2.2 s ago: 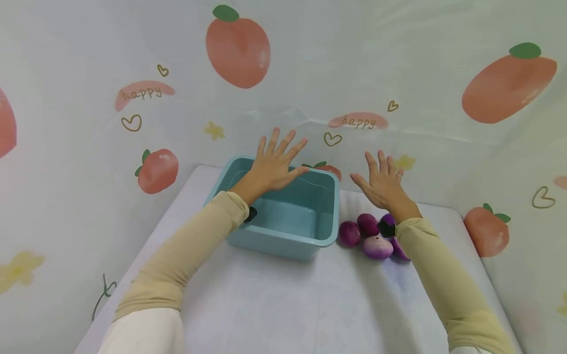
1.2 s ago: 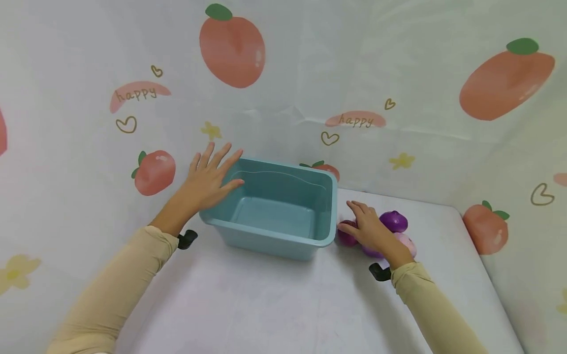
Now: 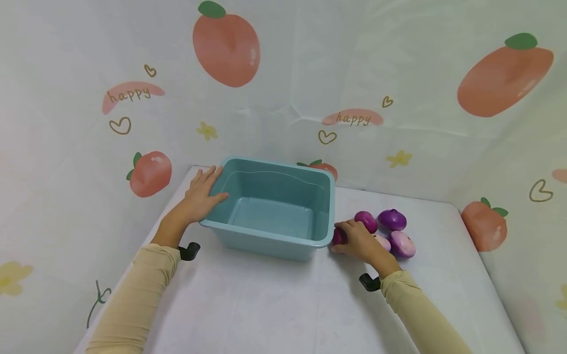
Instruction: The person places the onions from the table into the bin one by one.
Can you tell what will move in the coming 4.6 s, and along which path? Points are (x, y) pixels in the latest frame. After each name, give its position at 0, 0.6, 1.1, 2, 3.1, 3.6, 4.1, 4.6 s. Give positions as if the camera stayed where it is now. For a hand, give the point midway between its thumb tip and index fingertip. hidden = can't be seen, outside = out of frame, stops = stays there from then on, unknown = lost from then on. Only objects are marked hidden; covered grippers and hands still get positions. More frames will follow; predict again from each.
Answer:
magenta onion: (339, 237) (358, 218) (356, 192) (279, 175) (238, 202) (244, 214) (240, 221) (239, 223)
right hand: (332, 238) (352, 216) (349, 191) (272, 172) (233, 198) (240, 211) (240, 219) (239, 214)

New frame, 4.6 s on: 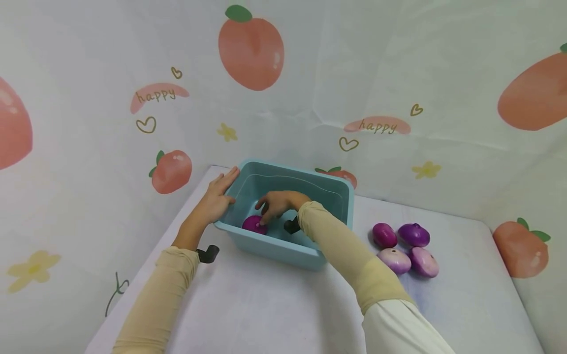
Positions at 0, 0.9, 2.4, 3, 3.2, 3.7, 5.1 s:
magenta onion: (384, 235) (384, 235) (384, 235) (379, 234) (382, 230) (383, 205) (279, 179)
right hand: (254, 217) (291, 173) (376, 223) (371, 232) (373, 228) (376, 199) (270, 175)

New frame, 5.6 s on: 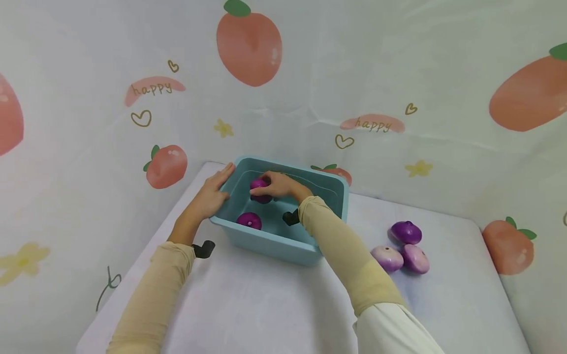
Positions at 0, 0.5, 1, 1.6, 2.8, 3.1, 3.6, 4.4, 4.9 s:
magenta onion: (260, 190) (263, 197) (256, 201) stops
right hand: (252, 186) (254, 194) (255, 196) (251, 182) (358, 172) (384, 188) (390, 225) (365, 253) (365, 267)

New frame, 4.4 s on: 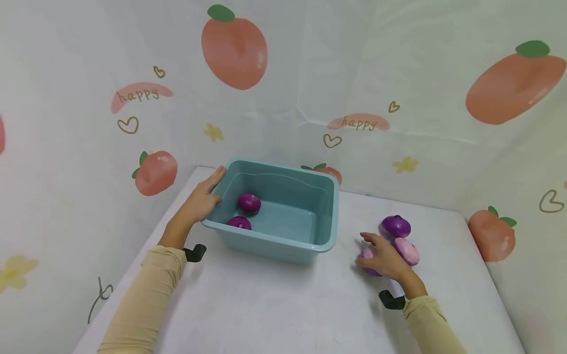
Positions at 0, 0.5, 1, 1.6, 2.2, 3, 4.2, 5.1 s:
purple and white onion: (370, 259) (372, 260) (374, 242) (360, 196) (302, 175) (258, 193) (271, 229) (270, 229)
right hand: (357, 249) (358, 262) (362, 235) (352, 191) (294, 171) (250, 188) (257, 222) (267, 189)

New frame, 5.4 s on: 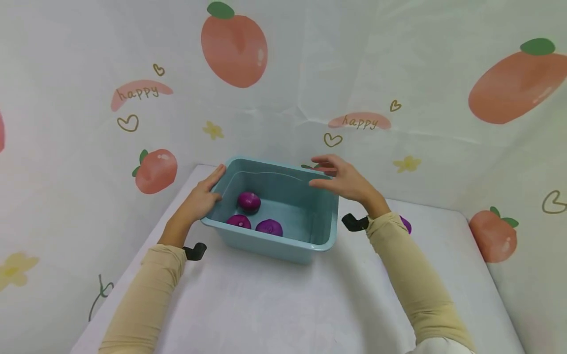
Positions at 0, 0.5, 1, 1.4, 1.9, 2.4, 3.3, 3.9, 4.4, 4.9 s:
dark purple onion: (405, 225) (405, 225) (405, 225) (405, 225) (394, 225) (392, 207) (337, 162) (286, 163) (263, 179) (267, 198)
right hand: (309, 171) (381, 183) (396, 207) (397, 216) (393, 220) (389, 202) (335, 158) (280, 160) (257, 176) (260, 196)

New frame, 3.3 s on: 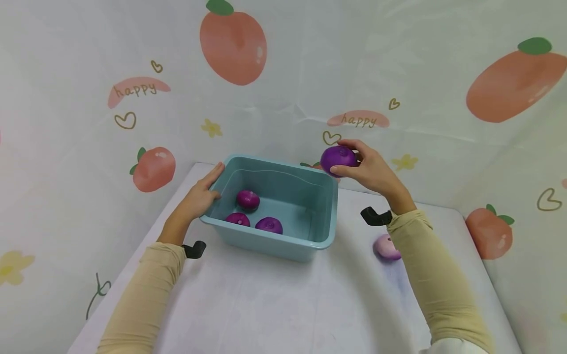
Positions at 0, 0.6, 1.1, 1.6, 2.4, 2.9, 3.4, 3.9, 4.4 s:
dark purple onion: (338, 160) (287, 162) (263, 177) (267, 196) (268, 203) (270, 207) stops
right hand: (334, 156) (280, 158) (256, 174) (259, 194) (259, 199) (258, 195) (256, 177) (316, 174) (381, 202)

